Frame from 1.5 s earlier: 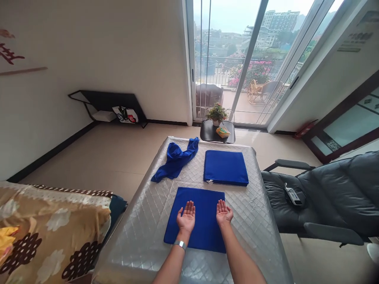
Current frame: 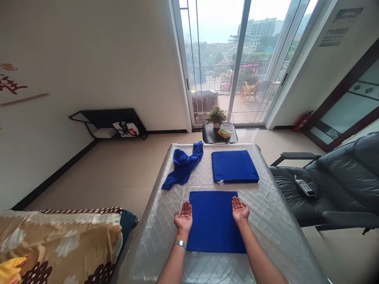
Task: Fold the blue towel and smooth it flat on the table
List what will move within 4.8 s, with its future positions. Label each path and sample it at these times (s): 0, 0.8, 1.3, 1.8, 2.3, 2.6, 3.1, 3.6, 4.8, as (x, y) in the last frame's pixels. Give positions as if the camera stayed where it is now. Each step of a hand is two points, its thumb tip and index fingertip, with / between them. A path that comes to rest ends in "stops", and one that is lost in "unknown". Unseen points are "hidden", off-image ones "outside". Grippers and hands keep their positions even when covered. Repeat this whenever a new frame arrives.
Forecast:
left hand: (182, 209)/(184, 202) (222, 194)/(224, 191) (221, 195)/(222, 191) (200, 196)/(200, 190) (178, 200)/(180, 194) (195, 198)/(196, 192) (222, 194)/(225, 189) (199, 196)/(201, 191) (212, 207)/(216, 201)
right hand: (240, 203)/(238, 197) (239, 197)/(236, 193) (240, 197)/(236, 193) (240, 197)/(236, 193) (240, 197)/(237, 192) (240, 197)/(237, 192) (240, 196)/(236, 192) (241, 197)/(237, 192) (245, 215)/(242, 209)

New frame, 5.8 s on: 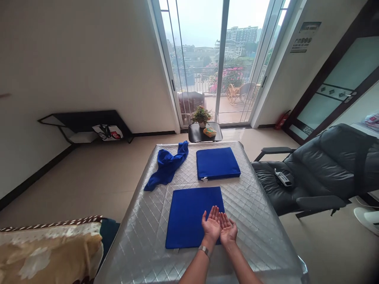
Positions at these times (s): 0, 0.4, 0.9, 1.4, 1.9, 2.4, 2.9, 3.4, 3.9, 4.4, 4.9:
left hand: (208, 211)/(212, 205) (185, 221)/(188, 213) (159, 239)/(162, 229) (206, 225)/(208, 220) (159, 240)/(160, 233) (207, 219)/(208, 213) (171, 226)/(173, 219) (176, 229)/(177, 222) (188, 220)/(192, 213) (169, 225)/(174, 219) (204, 214)/(207, 208)
right hand: (228, 220)/(225, 214) (229, 220)/(226, 213) (228, 230)/(226, 223) (230, 229)/(226, 224) (228, 230)/(226, 224) (228, 217)/(224, 212) (229, 218)/(226, 214) (227, 216)/(224, 213) (228, 218)/(225, 213) (228, 219)/(225, 214) (226, 216)/(224, 213)

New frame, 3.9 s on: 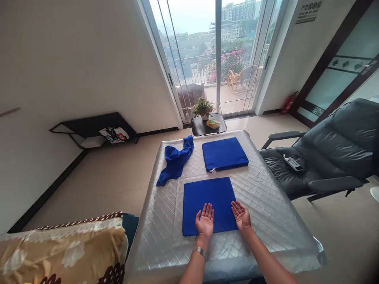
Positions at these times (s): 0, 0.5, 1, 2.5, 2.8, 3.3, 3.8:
left hand: (202, 211)/(205, 204) (184, 216)/(188, 210) (216, 204)/(218, 199) (191, 205)/(193, 199) (174, 216)/(175, 209) (208, 202)/(207, 196) (181, 203)/(182, 196)
right hand: (240, 206)/(236, 202) (240, 207)/(236, 203) (238, 205)/(235, 202) (237, 200)/(234, 195) (237, 200)/(235, 195) (235, 192)/(232, 189) (236, 193)/(233, 189)

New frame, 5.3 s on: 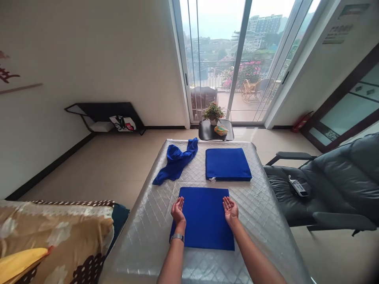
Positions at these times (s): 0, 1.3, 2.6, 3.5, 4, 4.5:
left hand: (179, 204)/(178, 199) (192, 202)/(194, 196) (210, 194)/(211, 189) (168, 193)/(170, 188) (215, 191)/(218, 186) (177, 191)/(181, 186)
right hand: (230, 202)/(228, 198) (231, 194)/(229, 191) stops

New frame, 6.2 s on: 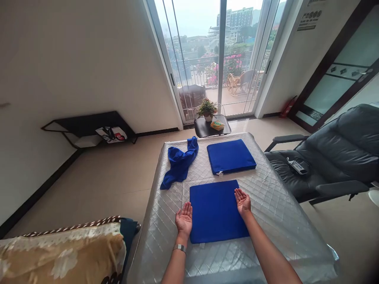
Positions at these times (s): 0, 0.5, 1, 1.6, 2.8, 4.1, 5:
left hand: (182, 210)/(185, 203) (225, 207)/(226, 201) (192, 224)/(193, 216) (208, 228)/(209, 223) (232, 219)/(235, 217) (230, 219)/(233, 216) (226, 226)/(231, 223)
right hand: (244, 194)/(240, 190) (246, 206)/(243, 203) (247, 206)/(243, 202) (251, 220)/(245, 218) (251, 225)/(247, 223) (250, 219)/(247, 216) (249, 226)/(244, 222)

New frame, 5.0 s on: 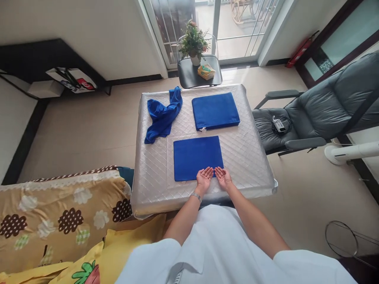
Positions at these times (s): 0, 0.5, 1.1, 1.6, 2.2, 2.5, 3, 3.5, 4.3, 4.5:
left hand: (204, 171)/(208, 169) (178, 179)/(182, 174) (196, 171)/(199, 168) (188, 171)/(192, 167) (191, 167)/(194, 163) (197, 169)/(200, 165) (165, 183)/(166, 177) (203, 161)/(206, 158) (184, 170)/(184, 166) (204, 160)/(206, 158)
right hand: (223, 171)/(219, 168) (225, 172)/(221, 169) (224, 168)/(220, 165) (225, 169)/(222, 166) (222, 166)/(219, 161) (225, 168)/(222, 164) (224, 166)/(221, 162) (224, 165)/(220, 161) (221, 159)/(218, 156) (222, 160)/(218, 157)

